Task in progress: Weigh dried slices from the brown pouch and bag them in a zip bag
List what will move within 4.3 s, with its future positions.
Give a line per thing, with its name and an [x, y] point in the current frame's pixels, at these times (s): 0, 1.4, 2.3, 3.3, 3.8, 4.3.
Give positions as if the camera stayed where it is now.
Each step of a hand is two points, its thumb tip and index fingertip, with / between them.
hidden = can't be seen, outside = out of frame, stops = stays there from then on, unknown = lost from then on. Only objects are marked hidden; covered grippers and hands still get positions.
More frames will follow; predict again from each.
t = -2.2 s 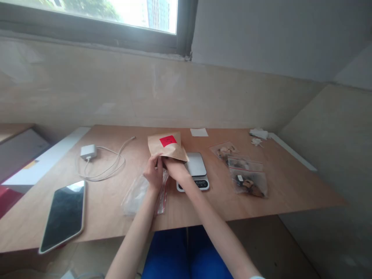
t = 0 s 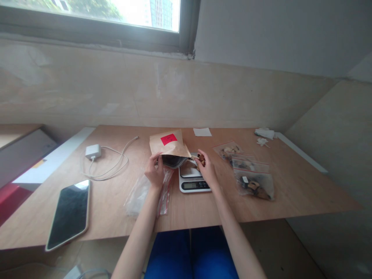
orange-brown dried slice: [201, 158] [203, 165] hidden [202, 168] stops

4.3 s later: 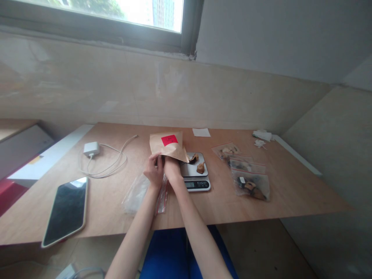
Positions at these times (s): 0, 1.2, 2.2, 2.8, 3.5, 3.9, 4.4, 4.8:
thin brown dried slice: hidden hidden hidden hidden [214, 186] [219, 163] [203, 158] [201, 158]

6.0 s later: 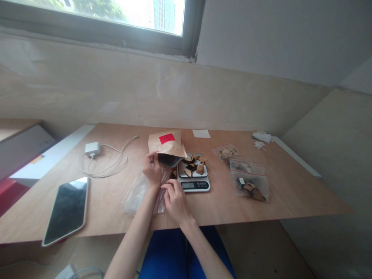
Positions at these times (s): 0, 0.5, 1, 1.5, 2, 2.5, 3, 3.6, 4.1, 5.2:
brown paper pouch with red label: [166, 146] [166, 134] [162, 132] stops
clear zip bag with red seal: [143, 193] [143, 193] [143, 193] [152, 189] [152, 184] [164, 171] [167, 173] [169, 173] stops
orange-brown dried slice: [200, 169] [200, 169] [200, 169] [200, 169] [200, 169] [200, 169] [200, 168] [199, 165] [174, 174] [174, 174]
left hand: [156, 154]/[157, 153] [153, 118]/[152, 121] [152, 158]/[153, 157] [156, 189]/[154, 190] [163, 184]/[164, 193] [156, 166]/[158, 175] [161, 163]/[163, 155] stops
right hand: [169, 190]/[161, 187] [172, 192]/[163, 191] [172, 191]/[164, 184] [173, 194]/[164, 193] [165, 190]/[164, 188] [194, 178]/[191, 180] [201, 171]/[200, 161] [197, 164]/[199, 162] [189, 171]/[185, 167] [190, 172]/[187, 165]

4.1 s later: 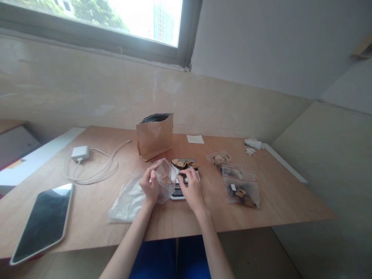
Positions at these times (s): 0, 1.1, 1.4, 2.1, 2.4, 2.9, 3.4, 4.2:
dark brown dried slice: [183, 176] [183, 176] [185, 177] [162, 174] [161, 174] [162, 175] hidden hidden
thin brown dried slice: [192, 164] [192, 164] [192, 164] [187, 168] [185, 170] [170, 173] hidden hidden
right hand: [181, 177]/[178, 173] [182, 178]/[180, 171] [183, 176]/[181, 173] [185, 167]/[183, 159] [188, 172]/[183, 167] [172, 171]/[168, 166] [195, 172]/[192, 168] [184, 167]/[179, 162]

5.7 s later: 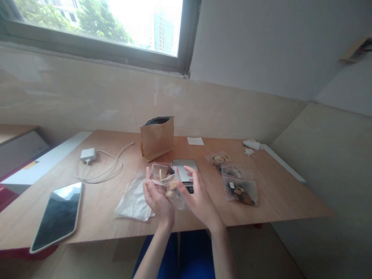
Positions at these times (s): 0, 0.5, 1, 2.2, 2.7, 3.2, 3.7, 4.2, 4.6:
clear zip bag with red seal: [166, 183] [182, 192] [184, 195] [184, 199] stops
orange-brown dried slice: hidden [188, 189] [187, 193] [189, 196] stops
left hand: [150, 181]/[148, 169] [163, 186]/[158, 179] [166, 185]/[166, 182] [166, 187]/[168, 184] [167, 187]/[169, 190] [171, 189]/[171, 189] [171, 189]/[170, 190] [174, 190]/[178, 192] [175, 191]/[176, 189]
right hand: [178, 182]/[181, 168] [198, 182]/[189, 185] [201, 185]/[200, 185] [204, 185]/[202, 186] [205, 186]/[203, 187] [201, 186]/[198, 185] [202, 187]/[199, 186] [200, 188]/[196, 186] [197, 188]/[195, 187]

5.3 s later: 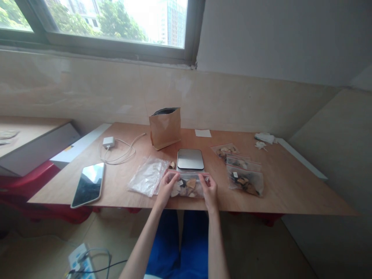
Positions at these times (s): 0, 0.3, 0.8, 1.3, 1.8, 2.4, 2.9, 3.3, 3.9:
left hand: [178, 174]/[181, 175] [181, 177]/[182, 177] [181, 177]/[182, 177] [183, 179]/[184, 180] [183, 178]/[184, 178] [185, 179]/[185, 179] [184, 178]/[185, 179] [176, 173]/[182, 177] [164, 171]/[173, 169]
right hand: [200, 175]/[199, 175] [197, 178]/[197, 177] [198, 178]/[197, 179] [196, 179]/[194, 178] [193, 179]/[193, 179] [190, 180]/[187, 181] [188, 178]/[186, 179] [195, 177]/[194, 178] [204, 176]/[196, 179]

